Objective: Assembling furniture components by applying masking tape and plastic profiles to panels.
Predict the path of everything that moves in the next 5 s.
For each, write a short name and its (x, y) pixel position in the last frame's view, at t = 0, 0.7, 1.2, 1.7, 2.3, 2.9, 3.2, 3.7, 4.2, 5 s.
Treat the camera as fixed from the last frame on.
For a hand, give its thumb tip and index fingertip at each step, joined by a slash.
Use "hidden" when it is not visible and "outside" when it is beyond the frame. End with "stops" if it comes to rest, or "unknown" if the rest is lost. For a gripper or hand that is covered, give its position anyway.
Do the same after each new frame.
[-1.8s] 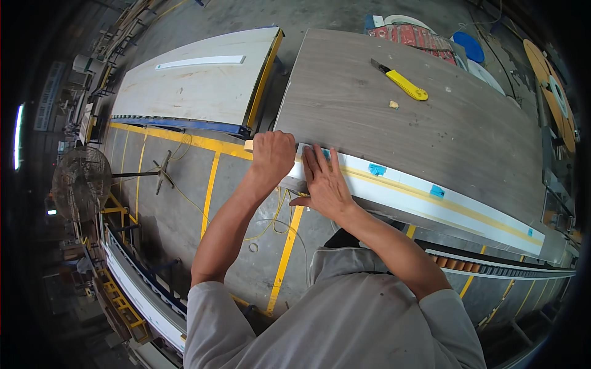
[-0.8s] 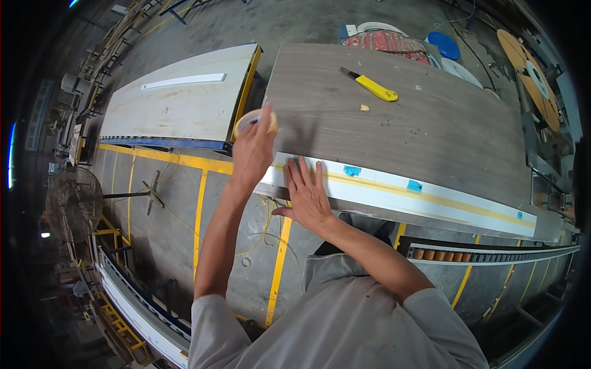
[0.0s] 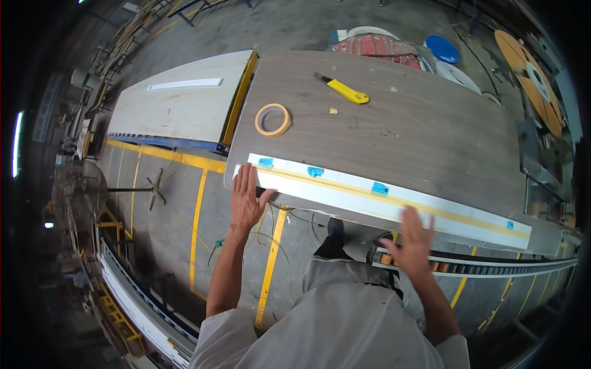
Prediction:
left hand: (270, 191)/(251, 168) (287, 200)/(264, 149) (292, 201)/(292, 156) (290, 203)/(295, 159) (287, 197)/(291, 160) (294, 203)/(290, 155) (403, 234)/(415, 187) (343, 224)/(317, 185) (272, 185)/(246, 162) (223, 162)/(217, 153)
right hand: (382, 242)/(403, 210) (300, 198)/(301, 163) (297, 197)/(301, 162) (300, 197)/(306, 161) (356, 215)/(374, 173) (469, 241)/(490, 208) (454, 236)/(466, 205) (430, 243)/(450, 203) (408, 244)/(426, 206) (504, 238)/(519, 228)

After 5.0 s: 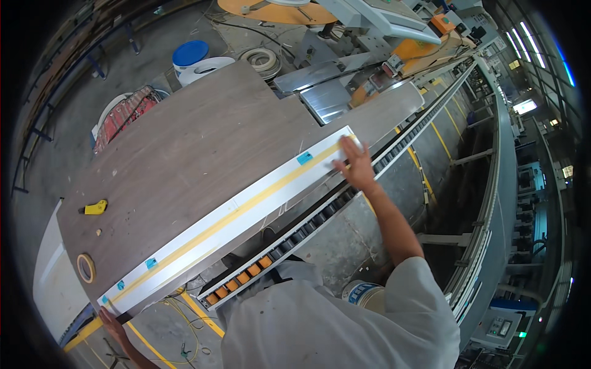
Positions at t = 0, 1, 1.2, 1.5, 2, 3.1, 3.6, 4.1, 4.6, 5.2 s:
long white panel strip assembly: (231, 218) (208, 234) (199, 228) (192, 241) (199, 232) (197, 234) (197, 228) (199, 226) (194, 225) (195, 229)
left hand: (108, 309)/(101, 305) (94, 298)/(102, 312) (88, 300)/(95, 304) (94, 314)/(98, 313) (108, 299)/(112, 307) (91, 302)/(102, 310) (98, 310)/(102, 305) (111, 300)/(92, 297) (128, 300)/(108, 276) (130, 301)/(108, 276)
right hand: (333, 162)/(341, 139) (373, 115)/(387, 103) (380, 107)/(372, 109) (377, 115)/(371, 114) (381, 113)/(375, 112) (371, 113)/(370, 118) (373, 125)/(369, 119) (354, 137)/(357, 115) (242, 222)/(218, 197) (244, 220)/(218, 195)

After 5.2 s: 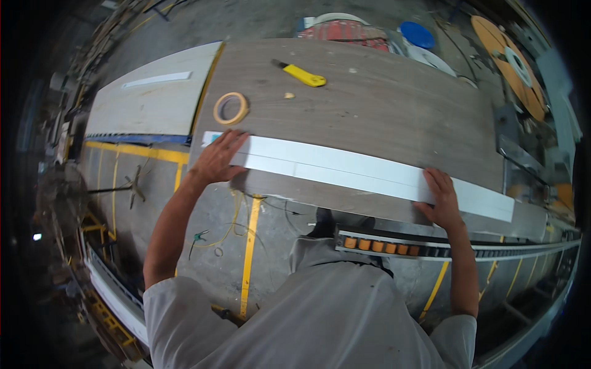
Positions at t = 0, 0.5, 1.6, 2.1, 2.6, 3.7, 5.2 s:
roll of yellow masking tape: (231, 108) (231, 108) (423, 171) (487, 217) (465, 206) hidden hidden
long white panel strip assembly: (356, 172) (370, 170) stops
left hand: (243, 170)/(246, 134) (306, 186)/(306, 142) (392, 174)/(390, 172) (459, 226)/(461, 218) (456, 205)/(442, 199) (451, 193)/(435, 181) (416, 182)/(402, 176)
right hand: (419, 205)/(426, 173) (402, 206)/(413, 167) (438, 199)/(445, 184) (469, 223)/(469, 220) (503, 212)/(502, 213) (501, 210)/(507, 207) (452, 214)/(471, 196)

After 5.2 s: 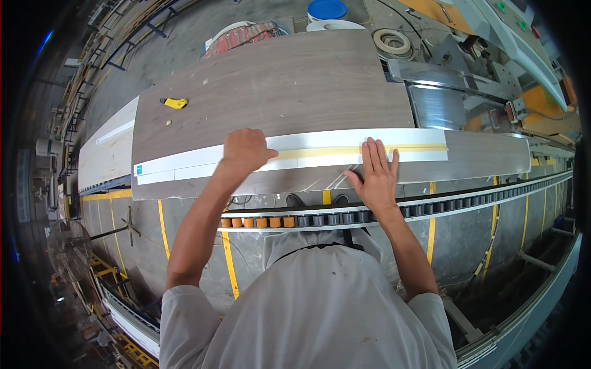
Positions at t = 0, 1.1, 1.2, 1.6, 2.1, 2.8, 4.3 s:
left hand: (274, 152)/(258, 151) (281, 154)/(268, 149) (281, 154)/(268, 150) (282, 155)/(270, 150) (274, 155)/(272, 150) (270, 151)/(269, 150) (135, 179)/(132, 179)
right hand: (347, 172)/(366, 144) (311, 172)/(301, 150) (330, 176)/(324, 148) (304, 177)/(304, 134) (299, 172)/(288, 152) (324, 181)/(328, 151) (308, 180)/(306, 147)

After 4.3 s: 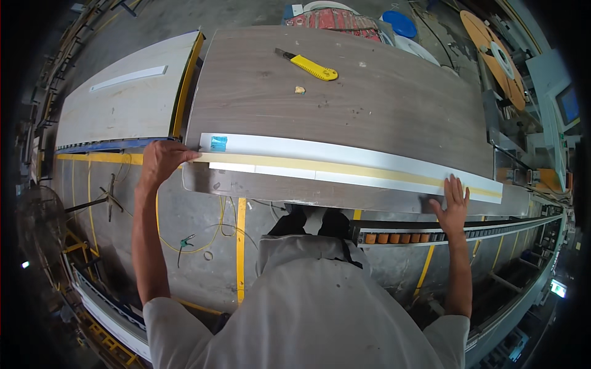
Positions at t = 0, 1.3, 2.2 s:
right hand: (431, 201)/(446, 178) (330, 184)/(320, 162) (347, 187)/(345, 165)

